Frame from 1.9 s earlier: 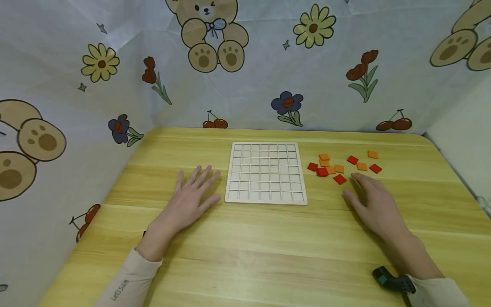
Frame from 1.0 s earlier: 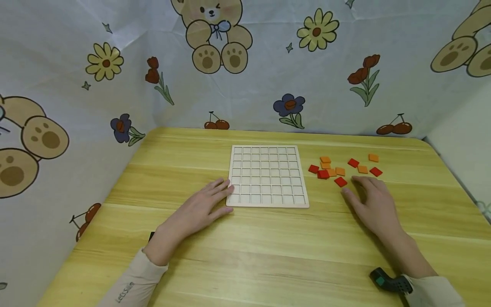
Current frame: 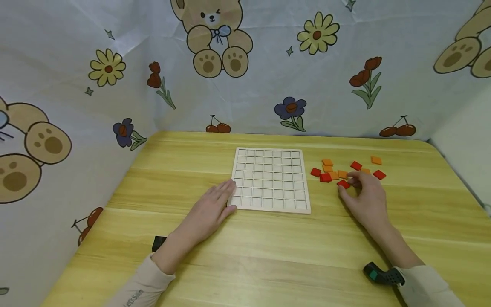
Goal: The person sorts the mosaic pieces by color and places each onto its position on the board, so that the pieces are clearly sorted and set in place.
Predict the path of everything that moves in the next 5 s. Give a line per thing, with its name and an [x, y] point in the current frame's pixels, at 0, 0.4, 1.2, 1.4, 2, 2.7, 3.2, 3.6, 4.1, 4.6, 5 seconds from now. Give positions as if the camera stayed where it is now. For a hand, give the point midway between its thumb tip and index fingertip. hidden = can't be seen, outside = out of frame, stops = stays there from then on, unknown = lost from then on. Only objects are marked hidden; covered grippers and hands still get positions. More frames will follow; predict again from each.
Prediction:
red square mosaic tile: [344, 184] [344, 184] [344, 181] [336, 175] [291, 159] [259, 154] [249, 166] stops
right hand: [348, 182] [348, 183] [348, 180] [340, 174] [295, 159] [262, 156] [254, 168] [252, 167] [266, 167] [306, 165] [318, 167]

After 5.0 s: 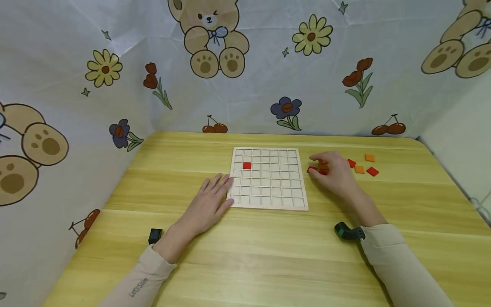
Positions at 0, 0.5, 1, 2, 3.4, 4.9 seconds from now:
red square mosaic tile: [311, 169] [312, 170] [310, 168] [291, 165] [256, 166] [256, 165]
right hand: [314, 165] [315, 169] [314, 169] [294, 166] [259, 167] [276, 166]

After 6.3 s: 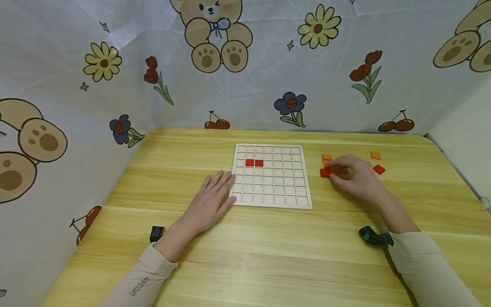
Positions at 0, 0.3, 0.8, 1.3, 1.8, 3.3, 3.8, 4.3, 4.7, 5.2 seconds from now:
red square mosaic tile: [325, 172] [325, 172] [325, 168] [308, 159] [284, 155] [268, 163] stops
right hand: [332, 172] [332, 174] [330, 169] [314, 161] [289, 156] [273, 167] [280, 164] [308, 165] [322, 171] [324, 173]

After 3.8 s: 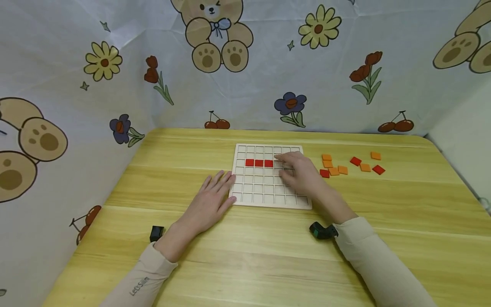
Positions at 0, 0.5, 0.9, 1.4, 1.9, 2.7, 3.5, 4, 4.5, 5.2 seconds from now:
red square mosaic tile: [325, 173] [325, 173] [325, 173] [325, 173] [323, 172] [299, 167] [281, 164] stops
right hand: [281, 165] [308, 165] [323, 171] [324, 173] [322, 173] [298, 168] [281, 164] [287, 166] [287, 167] [320, 158]

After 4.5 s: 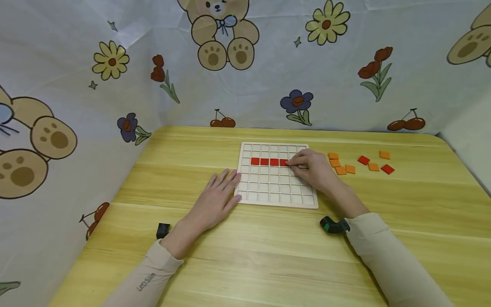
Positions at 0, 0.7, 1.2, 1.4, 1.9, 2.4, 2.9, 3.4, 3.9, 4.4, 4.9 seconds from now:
red square mosaic tile: [364, 159] [364, 159] [363, 160] [364, 160] [363, 160] [360, 159] [344, 159] [323, 162] [301, 162] [294, 162] [293, 163]
right hand: [293, 166] [327, 157] [368, 159] [373, 157] [371, 161] [369, 160] [351, 160] [329, 162] [306, 162] [299, 163] [299, 167]

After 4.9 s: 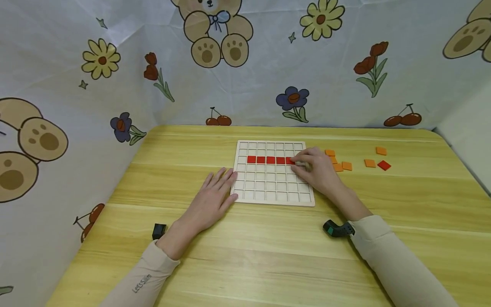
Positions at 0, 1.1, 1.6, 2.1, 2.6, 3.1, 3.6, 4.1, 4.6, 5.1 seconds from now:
red square mosaic tile: [384, 165] [384, 165] [384, 165] [384, 164] [384, 164] [381, 159] [364, 157] [337, 157] [309, 157] [301, 161]
right hand: [296, 164] [333, 153] [378, 157] [390, 161] [389, 162] [385, 159] [367, 158] [340, 157] [310, 158] [304, 162]

